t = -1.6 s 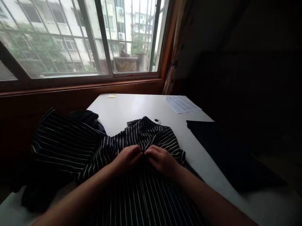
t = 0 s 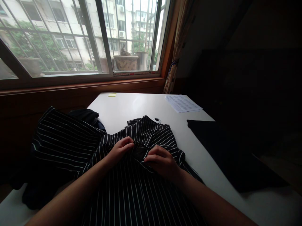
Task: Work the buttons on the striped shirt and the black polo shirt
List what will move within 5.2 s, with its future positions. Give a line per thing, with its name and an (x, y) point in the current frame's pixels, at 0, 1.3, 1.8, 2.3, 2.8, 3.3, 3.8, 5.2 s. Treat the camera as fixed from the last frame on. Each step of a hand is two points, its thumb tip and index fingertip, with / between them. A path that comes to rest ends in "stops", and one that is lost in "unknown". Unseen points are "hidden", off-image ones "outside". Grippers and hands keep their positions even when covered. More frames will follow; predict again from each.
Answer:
black shirt with white stripes: (132, 178) (132, 178) (131, 179) (133, 179) (130, 176) (135, 177) (135, 178) (137, 171)
left hand: (135, 144)/(132, 146) (139, 153)/(140, 154) (134, 145)/(138, 146) (127, 140)/(129, 134) (121, 137)/(122, 129) (128, 144)/(127, 145) (137, 162)/(138, 164) (125, 117)/(124, 116)

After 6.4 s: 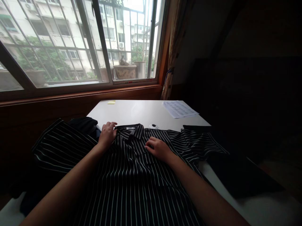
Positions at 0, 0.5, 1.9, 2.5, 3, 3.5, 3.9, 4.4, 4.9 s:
black shirt with white stripes: (133, 176) (132, 173) (126, 170) stops
left hand: (116, 129)/(118, 124) (130, 139)/(132, 136) (128, 137)/(128, 137) stops
right hand: (146, 146)/(147, 147) (146, 147)/(146, 147) (130, 141)/(128, 139) stops

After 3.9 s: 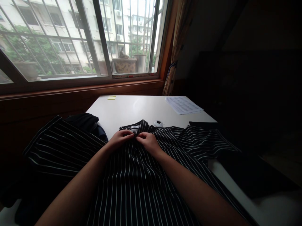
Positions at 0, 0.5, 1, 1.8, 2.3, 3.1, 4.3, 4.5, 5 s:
right hand: (137, 138)/(136, 138) (137, 137)/(136, 138) (137, 139)/(136, 138) (138, 138)/(136, 138) (141, 138)/(136, 132) (145, 135)/(142, 134) (145, 135)/(142, 134) (146, 134)/(143, 134) (147, 134)/(144, 133)

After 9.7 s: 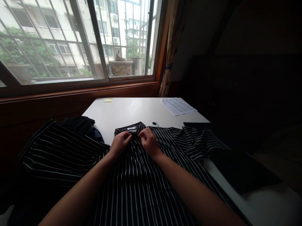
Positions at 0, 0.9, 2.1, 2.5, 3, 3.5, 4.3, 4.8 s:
black shirt with white stripes: (133, 173) (135, 175) (140, 171) (140, 168) stops
left hand: (132, 136)/(132, 137) (131, 143)/(133, 141) (144, 149)/(143, 151) (144, 147)/(143, 150) (144, 147)/(142, 149) (144, 146)/(141, 148) (143, 145)/(143, 147) (138, 145)/(140, 146)
right hand: (144, 137)/(139, 137) (144, 152)/(142, 150) (145, 150)/(144, 149) (146, 149)/(146, 150) (146, 148)/(146, 149) (147, 144)/(149, 147) (146, 146)/(141, 146) (148, 144)/(145, 144)

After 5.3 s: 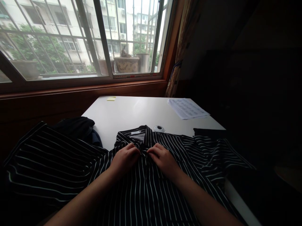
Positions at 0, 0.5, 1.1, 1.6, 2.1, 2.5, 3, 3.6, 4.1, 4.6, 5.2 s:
right hand: (151, 153)/(147, 154) (150, 157)/(148, 152) (147, 160)/(143, 157) (146, 163)/(142, 159) (147, 160)/(145, 160) (150, 158)/(148, 159) (150, 157)/(150, 159) (150, 158)/(150, 159) (150, 159)/(152, 161) stops

